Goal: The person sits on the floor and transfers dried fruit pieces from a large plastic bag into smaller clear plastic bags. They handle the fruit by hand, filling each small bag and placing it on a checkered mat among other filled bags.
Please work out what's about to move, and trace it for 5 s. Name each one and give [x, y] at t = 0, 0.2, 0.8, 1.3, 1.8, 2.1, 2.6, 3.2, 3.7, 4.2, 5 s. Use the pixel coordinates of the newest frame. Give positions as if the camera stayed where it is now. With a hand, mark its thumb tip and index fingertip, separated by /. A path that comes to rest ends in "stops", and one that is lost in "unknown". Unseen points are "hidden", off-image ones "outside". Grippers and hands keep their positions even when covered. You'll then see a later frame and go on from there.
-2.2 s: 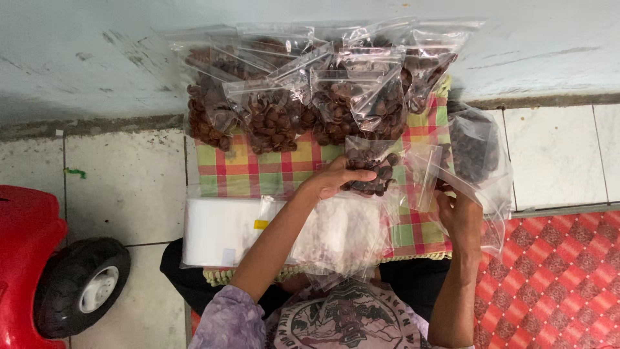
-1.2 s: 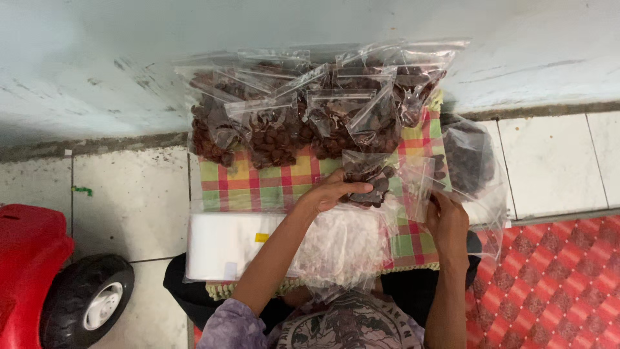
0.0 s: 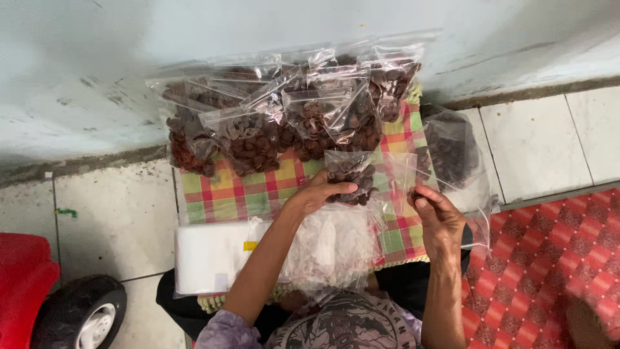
small clear zip bag of dried fruit: [360, 178] [361, 178] [359, 178] [356, 176] [350, 179] [343, 176] [342, 175] [340, 175] [340, 180] [343, 182] [339, 213]
brown dried fruit pieces: [415, 197] [419, 197] [409, 189] [397, 189] [393, 193] [382, 189] [379, 188] hidden hidden hidden hidden
left hand: [351, 186]/[351, 171] [357, 187]/[358, 172] [352, 189]/[356, 174] [353, 186]/[356, 168] [342, 191]/[346, 174] [333, 189]/[335, 167] [334, 189]/[334, 168] [336, 185]/[338, 162] [335, 182]/[338, 164] [338, 181]/[343, 162] [322, 162]/[329, 145]
right hand: [420, 201]/[423, 187] [422, 203]/[423, 190] [413, 196]/[418, 179] [406, 192]/[407, 169] [404, 207]/[411, 157] [393, 184]/[403, 147] [393, 192]/[391, 153] [372, 195]/[379, 153] [377, 193]/[383, 152] [377, 202]/[401, 160] [374, 209]/[376, 170]

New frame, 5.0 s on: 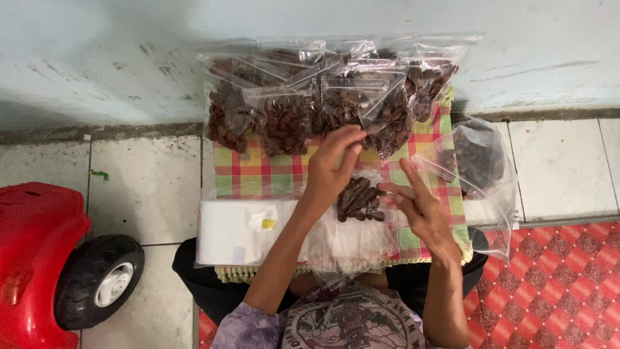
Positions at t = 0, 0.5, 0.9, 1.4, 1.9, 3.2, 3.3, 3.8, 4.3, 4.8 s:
small clear zip bag of dried fruit: [362, 199] [360, 176] [319, 186] [343, 192] [350, 188] stops
left hand: [356, 144]/[365, 128] [294, 147]/[281, 118] [228, 121]/[221, 105] [344, 228]/[362, 166] [351, 211]/[349, 155] [355, 203]/[349, 155] stops
right hand: [398, 199]/[404, 160] [404, 197]/[398, 178] [346, 201]/[332, 189] [367, 197]/[356, 186] [376, 199]/[380, 168] [430, 192]/[439, 178] [435, 192]/[441, 176] [436, 196]/[441, 184] [443, 198]/[455, 174] [426, 193]/[426, 183]

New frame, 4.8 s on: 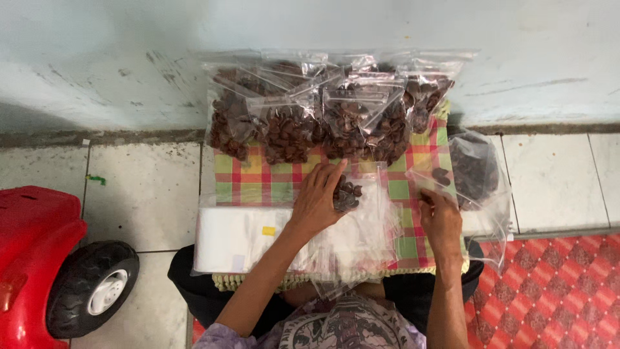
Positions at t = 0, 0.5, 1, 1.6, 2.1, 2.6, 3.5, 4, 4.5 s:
small clear zip bag of dried fruit: [349, 192] [350, 195] [349, 192] [346, 188] [346, 187] [349, 191] [355, 200] [358, 199] [362, 189]
brown dried fruit pieces: [426, 198] [433, 201] [442, 206] hidden hidden hidden hidden hidden hidden
left hand: [355, 207]/[345, 161] [354, 215]/[348, 163] [353, 206]/[345, 161] [352, 202]/[335, 158] [351, 205]/[337, 155] [351, 205]/[341, 168] [363, 223]/[357, 170] [363, 219]/[361, 177] [340, 196]/[341, 178]
right hand: [423, 202]/[423, 193] [439, 206]/[431, 196] [446, 207]/[444, 199] [476, 216]/[469, 207] [430, 208]/[475, 190] [394, 209]/[383, 200] [371, 204]/[360, 190] [383, 202]/[368, 195] [395, 197]/[390, 190]

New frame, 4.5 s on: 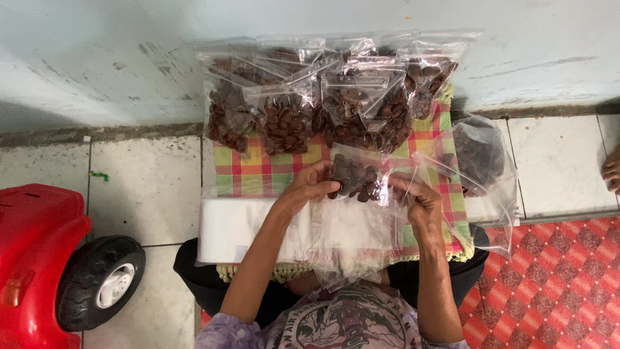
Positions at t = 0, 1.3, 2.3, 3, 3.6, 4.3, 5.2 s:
small clear zip bag of dried fruit: [362, 178] [352, 175] [351, 179] [348, 172] [347, 173] [352, 179] [347, 169]
left hand: [340, 186]/[341, 167] [341, 182]/[322, 146] [340, 186]/[341, 163] [336, 180]/[335, 160] [336, 181]/[337, 162] [337, 185]/[326, 139] [333, 174]/[328, 147]
right hand: [396, 185]/[391, 178] [393, 191]/[385, 178] [384, 186]/[378, 171] [444, 176]/[435, 153] [427, 194]/[431, 171] [370, 205]/[367, 174] [408, 197]/[406, 184]

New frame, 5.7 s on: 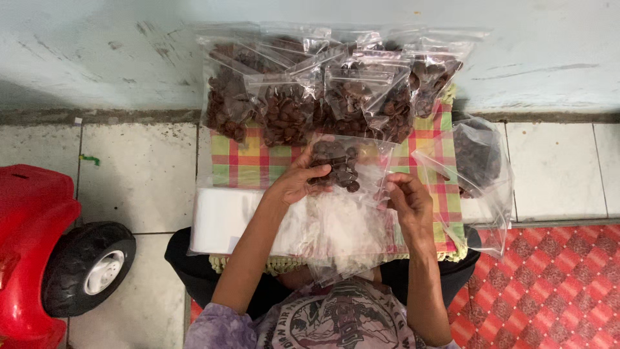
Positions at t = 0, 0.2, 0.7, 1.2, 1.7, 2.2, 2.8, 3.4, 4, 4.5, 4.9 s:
small clear zip bag of dried fruit: [346, 165] [348, 169] [353, 171] [353, 176] [349, 171] stops
brown dried fruit piece: hidden hidden hidden hidden hidden [447, 183] [414, 189] [393, 186] hidden hidden hidden
left hand: [330, 167]/[326, 139] [333, 171]/[331, 141] [341, 192]/[332, 130] [341, 193]/[344, 147] [335, 178]/[337, 145] [339, 180]/[341, 148] [339, 181]/[341, 148] [340, 181]/[343, 147] [337, 176]/[335, 139] [338, 185]/[333, 147] [338, 184]/[339, 161]
right hand: [390, 183]/[389, 178] [374, 191]/[367, 178] [381, 194]/[371, 174] [381, 191]/[373, 185] [414, 200]/[400, 193] [450, 188]/[450, 182] [416, 195]/[423, 178] [396, 190]/[410, 168] [390, 208]/[407, 165] [378, 209]/[393, 159] [383, 205]/[395, 157]

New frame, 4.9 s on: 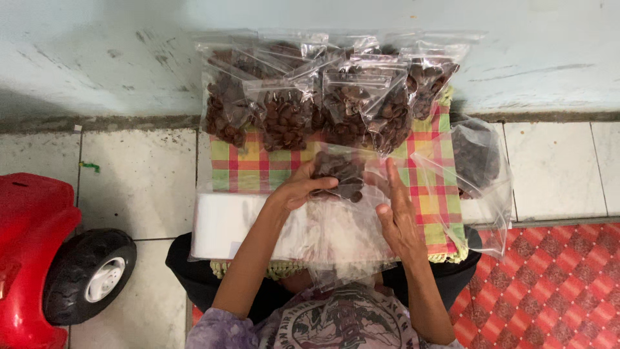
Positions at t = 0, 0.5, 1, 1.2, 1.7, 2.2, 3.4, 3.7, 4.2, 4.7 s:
left hand: [337, 188]/[338, 165] [334, 175]/[333, 161] stops
right hand: [382, 208]/[394, 160] [417, 217]/[415, 167] [467, 208]/[465, 195] [461, 185]/[464, 160] [450, 167]/[452, 148] [448, 163]/[452, 157] [458, 157]/[450, 157] [454, 161]/[450, 154] [458, 162]/[452, 153] [455, 166]/[451, 158]

